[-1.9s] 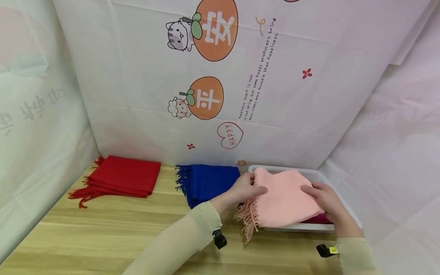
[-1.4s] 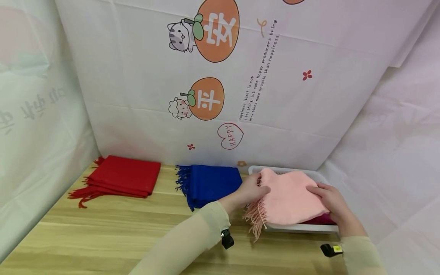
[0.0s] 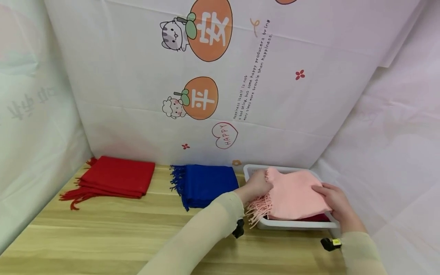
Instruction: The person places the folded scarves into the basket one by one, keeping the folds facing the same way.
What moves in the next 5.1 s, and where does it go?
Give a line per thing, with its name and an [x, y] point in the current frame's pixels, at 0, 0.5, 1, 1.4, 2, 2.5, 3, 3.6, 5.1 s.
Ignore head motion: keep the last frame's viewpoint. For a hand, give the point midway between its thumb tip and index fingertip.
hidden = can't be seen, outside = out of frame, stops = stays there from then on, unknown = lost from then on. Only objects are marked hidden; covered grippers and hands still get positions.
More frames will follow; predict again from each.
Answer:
left hand: [274, 178] [275, 181] [275, 184] [273, 190] [274, 194] [274, 204] [274, 210] [278, 210] [228, 174]
right hand: [318, 184] [318, 185] [318, 186] [317, 188] [318, 192] [317, 192] [316, 191] [317, 191] [270, 177]

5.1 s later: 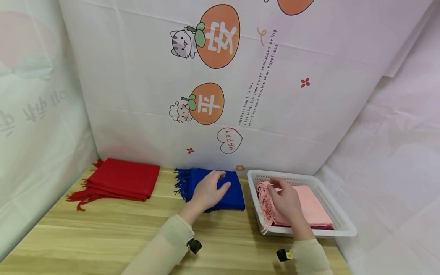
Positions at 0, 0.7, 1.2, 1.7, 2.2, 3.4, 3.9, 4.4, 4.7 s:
blue fringed scarf: [226, 194] [226, 194] [226, 194] [226, 194] [214, 192] [214, 191] [213, 190] [211, 193] [211, 194]
left hand: [232, 179] [217, 174] [209, 172] [202, 172] [199, 176] [199, 191] [199, 187] [194, 184] [193, 184]
right hand: [274, 182] [255, 181] [242, 181] [231, 182] [227, 188] [235, 190] stops

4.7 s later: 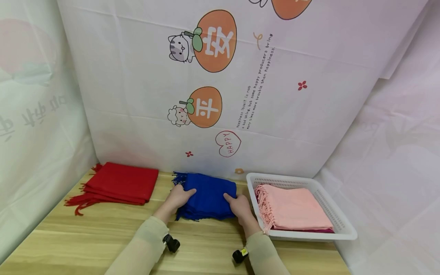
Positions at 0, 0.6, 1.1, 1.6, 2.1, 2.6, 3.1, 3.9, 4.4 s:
right hand: [234, 194] [233, 196] [233, 196] [233, 195] [233, 194] [232, 192] [232, 190] [231, 187] [232, 183]

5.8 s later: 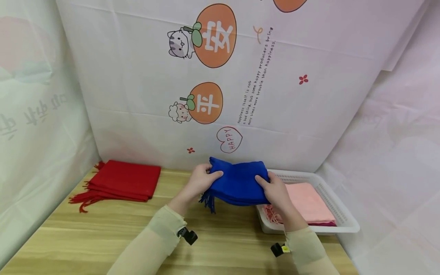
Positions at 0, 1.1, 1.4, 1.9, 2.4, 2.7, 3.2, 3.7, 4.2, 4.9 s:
blue fringed scarf: [238, 183] [268, 187] [273, 188] [281, 190] [288, 192] [290, 193] [294, 194] [296, 196] stops
left hand: [222, 174] [252, 178] [257, 178] [266, 182] [272, 186] [275, 187] [280, 189] [283, 191] [285, 193] [284, 195]
right hand: [262, 174] [291, 180] [296, 180] [305, 180] [312, 183] [316, 184] [319, 185] [321, 187] stops

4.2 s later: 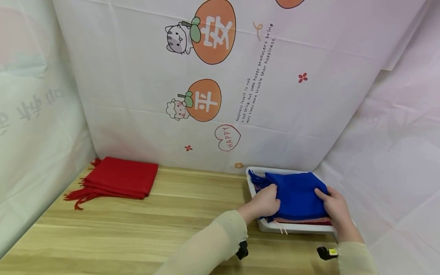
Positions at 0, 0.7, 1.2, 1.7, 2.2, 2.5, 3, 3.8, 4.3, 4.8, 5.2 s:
left hand: [283, 192] [282, 194] [284, 197] [284, 203] [280, 207] [279, 208] [278, 204] [265, 194] [251, 191] [236, 187] [226, 184]
right hand: [320, 188] [322, 188] [325, 190] [324, 192] [320, 196] [321, 195] [316, 190] [303, 188] [292, 187] [284, 187] [276, 187]

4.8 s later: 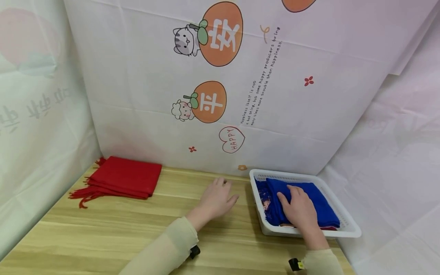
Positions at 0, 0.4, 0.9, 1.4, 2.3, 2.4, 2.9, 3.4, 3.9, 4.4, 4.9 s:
left hand: [239, 189] [230, 186] [216, 181] [204, 178] [185, 175] [183, 176] [174, 175] [168, 174] [159, 172] [151, 172] [142, 171]
right hand: [288, 190] [279, 190] [272, 189] [264, 189] [249, 188] [246, 189] [235, 189] [222, 192] [212, 191] [200, 194] [189, 193]

